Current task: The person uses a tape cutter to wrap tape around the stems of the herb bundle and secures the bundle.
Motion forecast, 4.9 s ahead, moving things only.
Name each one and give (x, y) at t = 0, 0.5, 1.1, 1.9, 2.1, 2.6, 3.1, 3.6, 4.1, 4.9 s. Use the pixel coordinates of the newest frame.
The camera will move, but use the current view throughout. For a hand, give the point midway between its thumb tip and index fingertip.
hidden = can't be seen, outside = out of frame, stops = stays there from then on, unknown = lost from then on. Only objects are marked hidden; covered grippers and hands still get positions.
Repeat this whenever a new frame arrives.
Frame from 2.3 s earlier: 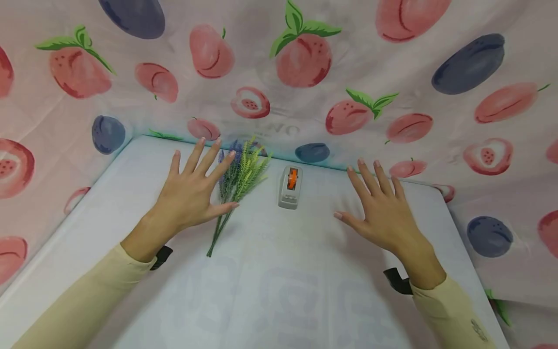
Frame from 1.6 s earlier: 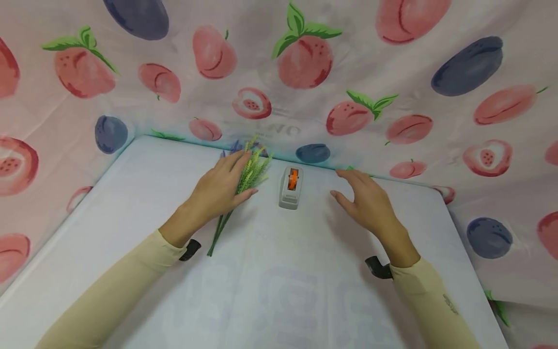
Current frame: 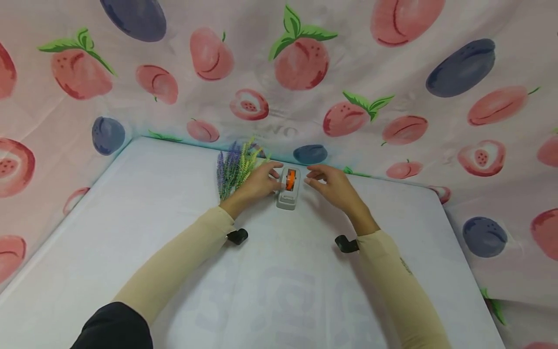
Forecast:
right hand: (307, 174) (304, 173) (299, 172) (292, 171) (291, 173) (290, 177) (292, 176) stops

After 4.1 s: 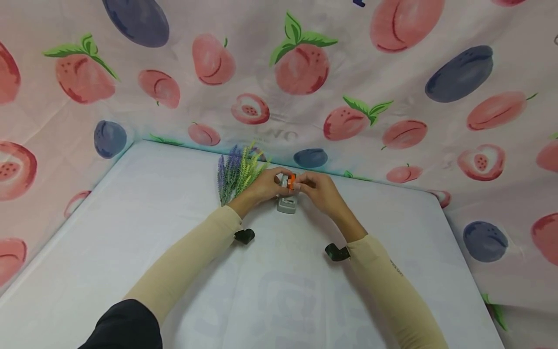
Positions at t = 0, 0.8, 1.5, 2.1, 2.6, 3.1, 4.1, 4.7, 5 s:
strip of clear tape: hidden hidden hidden hidden (292, 188) (291, 190) (291, 197) (291, 201) (290, 203)
right hand: (295, 184) (295, 181) (295, 193) (295, 195) (292, 196) (292, 196) (293, 203) (293, 207) (293, 212)

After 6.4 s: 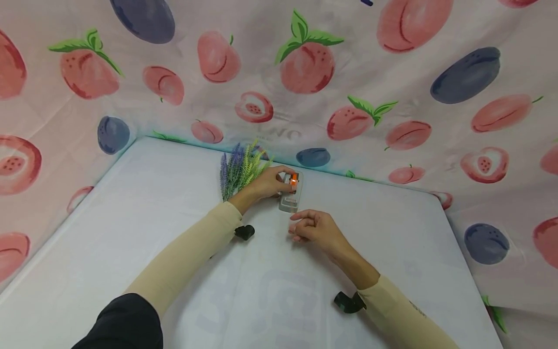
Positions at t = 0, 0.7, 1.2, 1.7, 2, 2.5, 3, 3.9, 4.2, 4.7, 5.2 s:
strip of clear tape: (292, 208) (291, 213) (290, 216) (290, 219) (289, 220) (288, 222) stops
left hand: (298, 181) (298, 181) (298, 181) (298, 181) (298, 181) (298, 181) (298, 181) (287, 179) (272, 183) (244, 187) (231, 200)
right hand: (294, 224) (292, 233) (290, 240) (289, 245) (289, 248) (285, 252) (285, 256) (285, 261) stops

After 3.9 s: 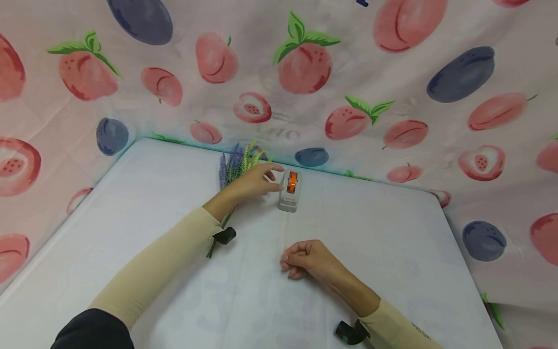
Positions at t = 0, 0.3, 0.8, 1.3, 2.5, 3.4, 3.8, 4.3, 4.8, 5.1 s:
purple and green artificial herb bundle: (235, 169) (235, 169) (235, 169) (235, 169) (239, 185) (242, 185) (243, 185) (248, 185) (263, 180) (275, 177)
left hand: (285, 179) (270, 182) (243, 187) (230, 200) (236, 215) (225, 206) (229, 216) (233, 222) (238, 223) (245, 225)

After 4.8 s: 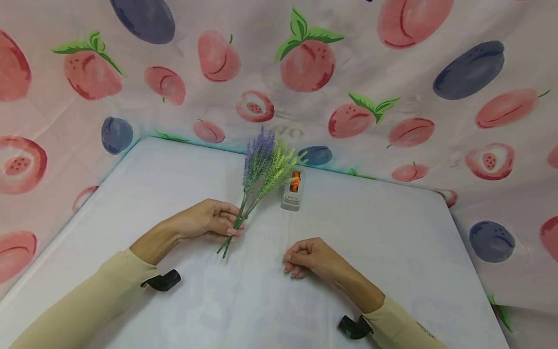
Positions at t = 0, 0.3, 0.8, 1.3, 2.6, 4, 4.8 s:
purple and green artificial herb bundle: (261, 179) (272, 177) (298, 187) (320, 207) (338, 239) (351, 239) (353, 244)
left hand: (240, 222) (248, 224) (265, 231) (281, 241) (285, 244) stops
right hand: (286, 260) (287, 260) (287, 260) (286, 261) (284, 262) (291, 244) (292, 247)

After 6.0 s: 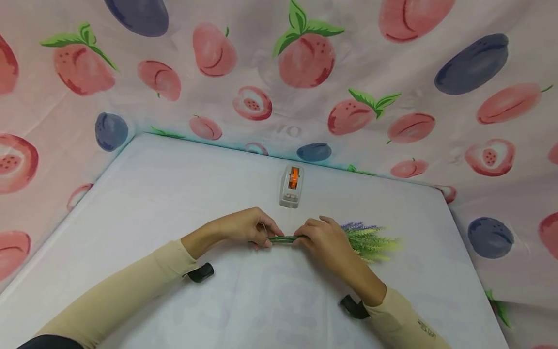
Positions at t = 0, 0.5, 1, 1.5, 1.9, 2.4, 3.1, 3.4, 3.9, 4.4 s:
left hand: (277, 243) (278, 236) (279, 232) (278, 234) (278, 232) (277, 227) (278, 225) (278, 224) (277, 223) (275, 218)
right hand: (296, 239) (301, 239) (301, 236) (300, 231) (302, 233) (302, 230) (302, 227) (303, 226) (303, 226) (303, 221)

